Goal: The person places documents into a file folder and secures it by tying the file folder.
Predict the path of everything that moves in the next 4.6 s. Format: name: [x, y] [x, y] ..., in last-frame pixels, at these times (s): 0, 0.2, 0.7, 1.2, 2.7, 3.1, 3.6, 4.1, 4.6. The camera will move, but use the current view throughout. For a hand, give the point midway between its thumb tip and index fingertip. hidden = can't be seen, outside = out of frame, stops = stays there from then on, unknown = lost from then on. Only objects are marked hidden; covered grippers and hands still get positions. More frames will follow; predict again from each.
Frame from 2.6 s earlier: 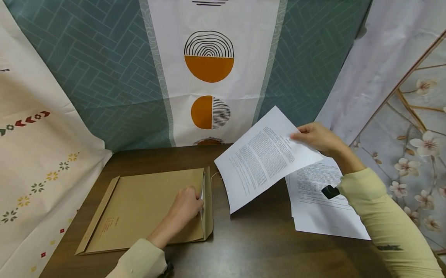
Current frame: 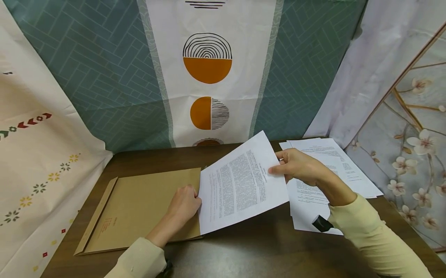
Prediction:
printed white sheet: [241, 183] [239, 183] [235, 187] [226, 192] [208, 200] [206, 200] [206, 198] [207, 200] [206, 204]
right hand: [264, 171] [264, 171] [263, 177] [251, 184] [232, 198] [228, 197] [226, 196] [215, 199] [209, 197]

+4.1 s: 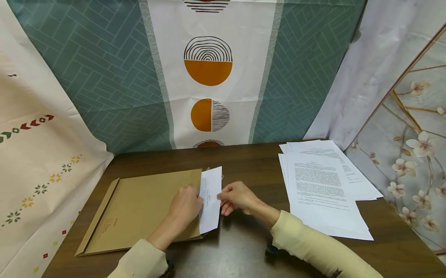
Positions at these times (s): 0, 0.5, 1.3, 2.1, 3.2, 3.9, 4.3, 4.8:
printed white sheet: [207, 201] [206, 205] [204, 208] [203, 211] hidden hidden hidden hidden
right hand: [215, 200] [210, 198] [207, 205] [205, 205] [211, 198] [267, 170] [301, 158] [311, 159]

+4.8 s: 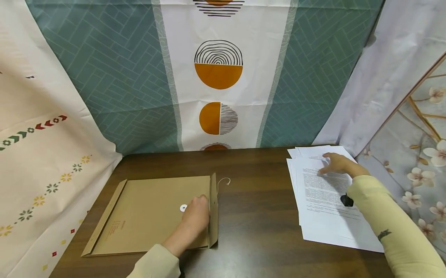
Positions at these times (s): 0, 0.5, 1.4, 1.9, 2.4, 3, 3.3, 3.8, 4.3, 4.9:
printed white sheet: [333, 197] [333, 197] [333, 196] [334, 196] [336, 196] [298, 184] [296, 178] [292, 175] [280, 166] [259, 164]

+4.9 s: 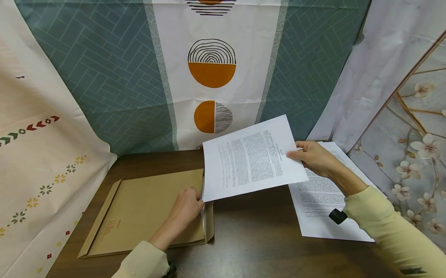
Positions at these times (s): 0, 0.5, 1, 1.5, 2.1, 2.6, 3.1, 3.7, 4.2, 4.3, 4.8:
printed white sheet: [251, 159] [252, 160] [251, 175] [250, 188] [245, 194] [235, 199] [230, 198] [222, 200] [212, 203] stops
right hand: [284, 154] [285, 155] [279, 164] [276, 176] [271, 186] [260, 194] [258, 191] [252, 193] [238, 195] [236, 196] [227, 195]

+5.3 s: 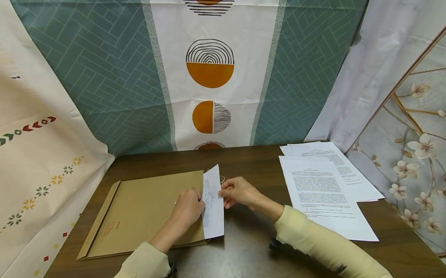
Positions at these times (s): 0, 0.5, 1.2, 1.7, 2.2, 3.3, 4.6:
right hand: [217, 196] [211, 196] [214, 202] [210, 206] [205, 207] [209, 203] [289, 172]

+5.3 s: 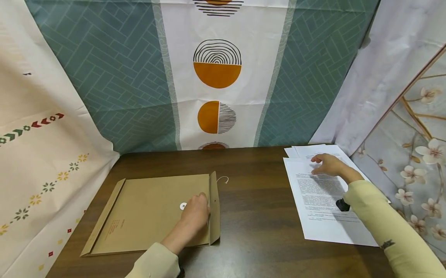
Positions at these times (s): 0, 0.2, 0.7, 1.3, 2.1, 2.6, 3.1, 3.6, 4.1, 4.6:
printed white sheet: [330, 196] [330, 196] [330, 196] [330, 196] [329, 197] [329, 199] [334, 201] [318, 208] [298, 186] [284, 168]
right hand: [311, 167] [310, 167] [308, 170] [308, 170] [311, 169] [311, 169] [326, 167] [326, 172] [319, 165] [310, 155]

